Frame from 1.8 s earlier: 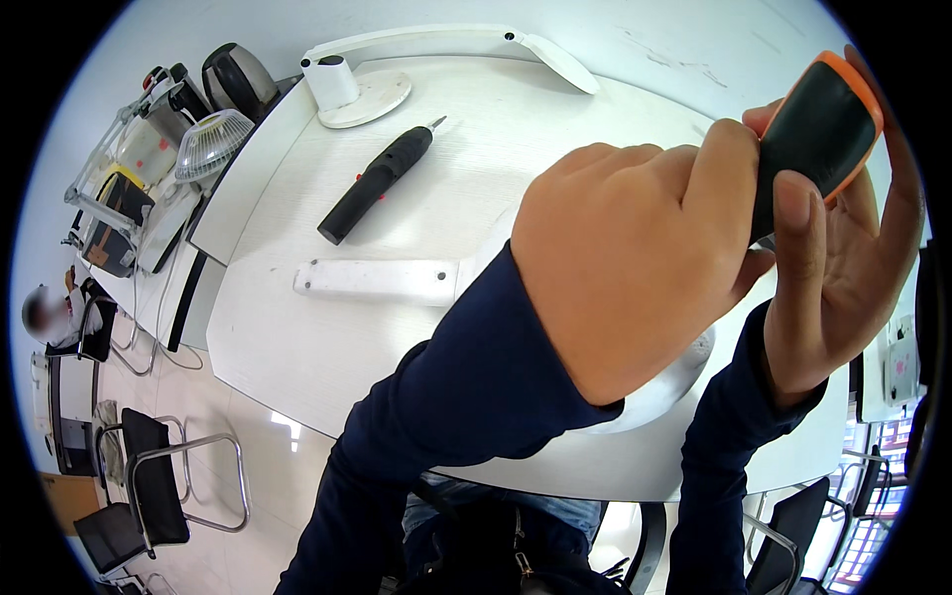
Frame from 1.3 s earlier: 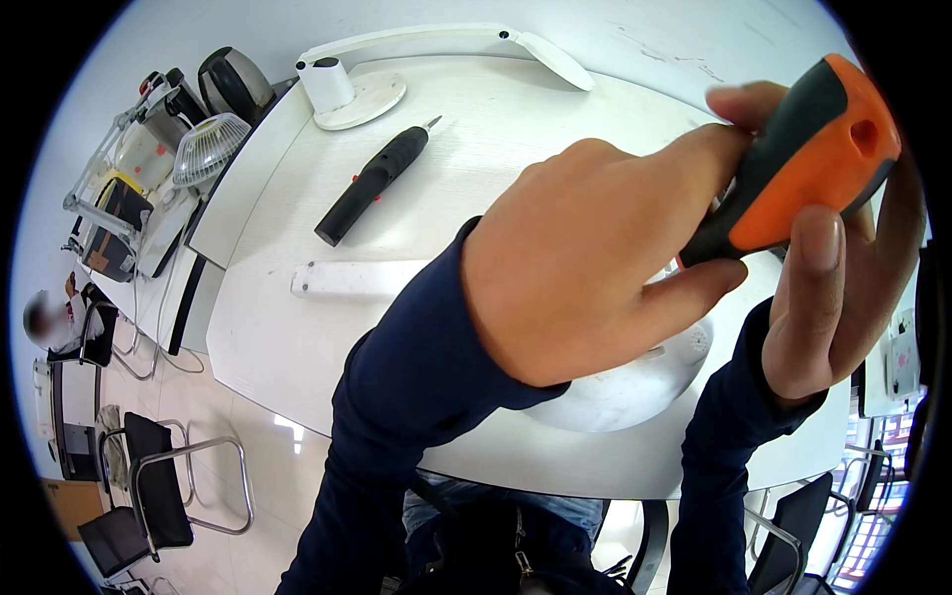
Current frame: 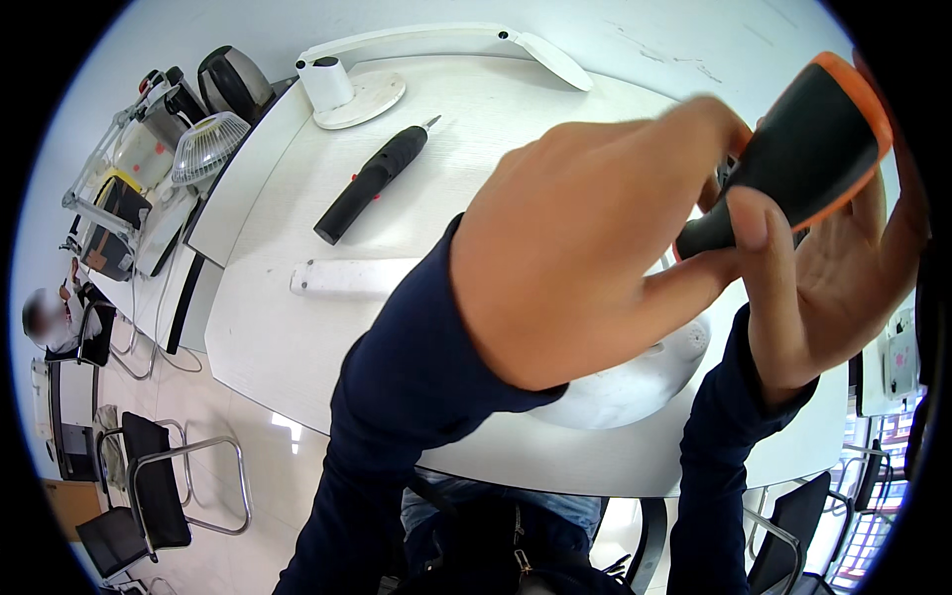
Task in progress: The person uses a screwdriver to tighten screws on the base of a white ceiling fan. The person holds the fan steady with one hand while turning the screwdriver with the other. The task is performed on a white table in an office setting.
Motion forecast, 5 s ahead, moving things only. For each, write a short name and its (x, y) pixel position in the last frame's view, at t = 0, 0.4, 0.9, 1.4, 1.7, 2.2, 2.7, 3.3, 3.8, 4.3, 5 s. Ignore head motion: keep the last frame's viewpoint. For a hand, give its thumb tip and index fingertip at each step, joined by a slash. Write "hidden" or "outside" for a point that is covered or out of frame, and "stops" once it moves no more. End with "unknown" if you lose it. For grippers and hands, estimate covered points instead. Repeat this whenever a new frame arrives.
orange and black screwdriver: (781, 173) (778, 164) (790, 195) (775, 164) (781, 163) (774, 162) (785, 185) (798, 175) (791, 180) (791, 175) (788, 170)
left hand: (711, 258)/(715, 161) (733, 251)/(704, 148) (744, 268)/(750, 156) (735, 254)/(742, 142) (723, 267)/(740, 170) (735, 252)/(738, 130) (744, 256)/(752, 130) (753, 261)/(758, 162) (758, 244)/(775, 121) (740, 252)/(745, 146) (731, 243)/(736, 134)

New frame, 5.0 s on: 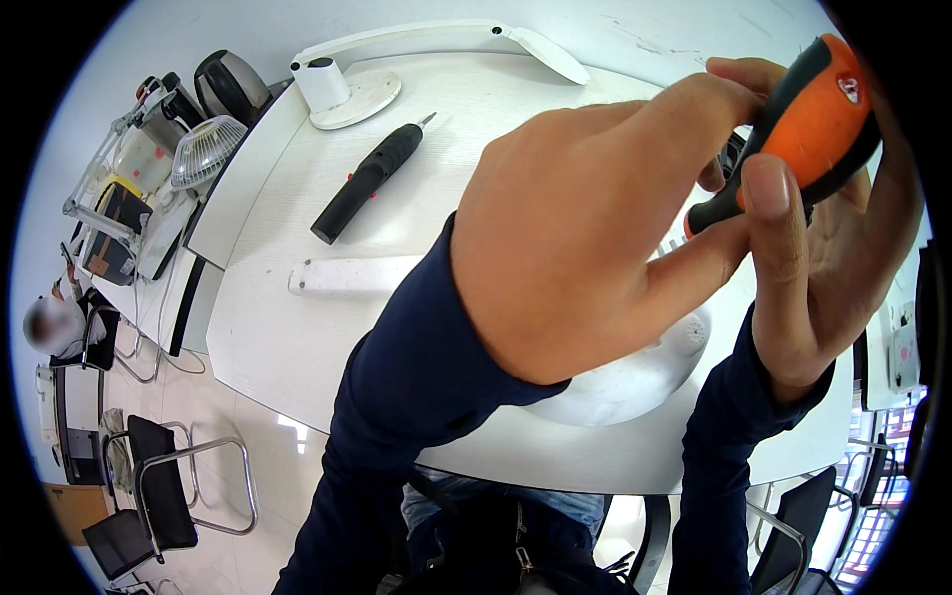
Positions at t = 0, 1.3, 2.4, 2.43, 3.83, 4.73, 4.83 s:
left hand: (726, 232)/(726, 118) (744, 235)/(734, 130) (735, 250)/(732, 129) (734, 247)/(727, 130) (700, 264)/(682, 206) (719, 275)/(678, 196) (719, 257)/(672, 190)

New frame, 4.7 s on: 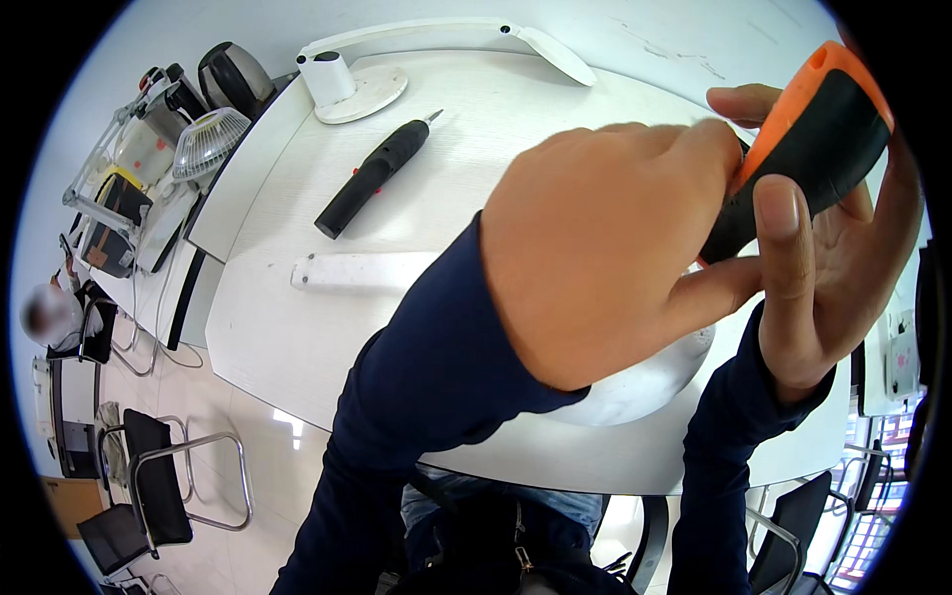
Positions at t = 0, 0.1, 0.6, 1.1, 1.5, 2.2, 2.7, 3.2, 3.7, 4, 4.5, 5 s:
left hand: (730, 279)/(694, 201) (730, 261)/(688, 195) (732, 264)/(696, 210) (726, 241)/(689, 176) (730, 247)/(699, 196) (727, 249)/(688, 187) (735, 250)/(692, 206) (743, 253)/(707, 184) (728, 242)/(707, 166) (730, 249)/(712, 169) (737, 246)/(713, 171) (735, 258)/(714, 153)
right hand: (758, 209)/(834, 53) (753, 216)/(832, 58) (763, 224)/(835, 74) (759, 214)/(837, 66) (771, 210)/(842, 68) unknown

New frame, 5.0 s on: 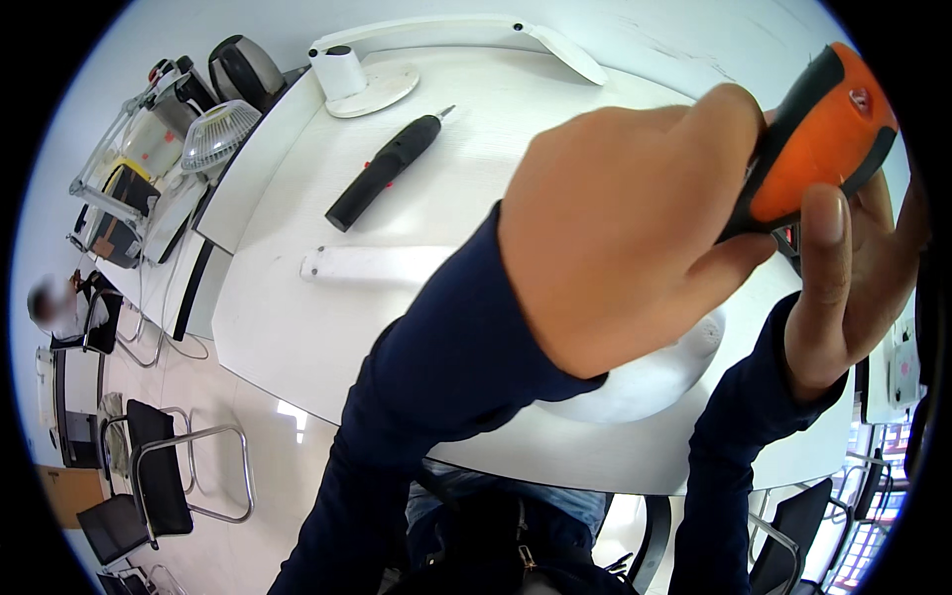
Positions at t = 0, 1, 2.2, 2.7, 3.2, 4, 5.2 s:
orange and black screwdriver: (796, 161) (806, 178) (795, 161) (770, 155) (809, 160) (595, 72) (546, 93)
left hand: (746, 256)/(727, 151) (771, 262)/(752, 141) (753, 214)/(725, 147) (769, 241)/(746, 180) (774, 242)/(757, 131) (595, 105)/(577, 14) (559, 97)/outside

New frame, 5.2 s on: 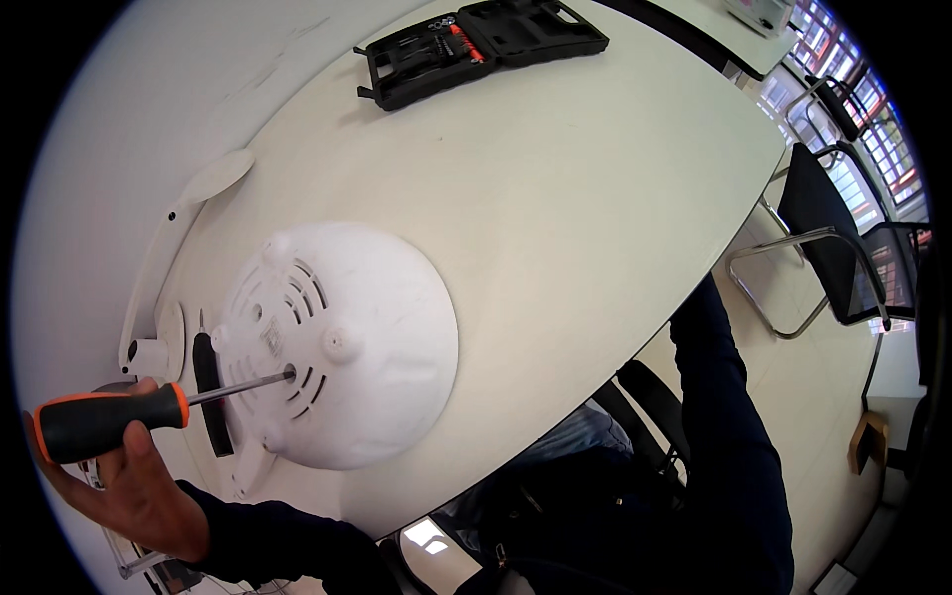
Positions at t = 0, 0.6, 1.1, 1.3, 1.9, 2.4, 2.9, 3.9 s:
orange and black screwdriver: (126, 415) (122, 411) (124, 404) (122, 404) (126, 405) (112, 406) stops
black smartphone: hidden (691, 305) (670, 359) (667, 361) hidden hidden hidden hidden
left hand: (126, 418)/(53, 412) (128, 408)/(97, 391) (125, 419)/(94, 384) (125, 418)/(110, 384) (153, 406)/(47, 392) (173, 401)/(36, 387) (178, 403)/(50, 401) (138, 378)/(38, 393)
right hand: (666, 229)/(670, 222) (698, 259)/(688, 255) (674, 338)/(668, 288) (668, 343)/(663, 295) (697, 231)/(688, 222) unknown

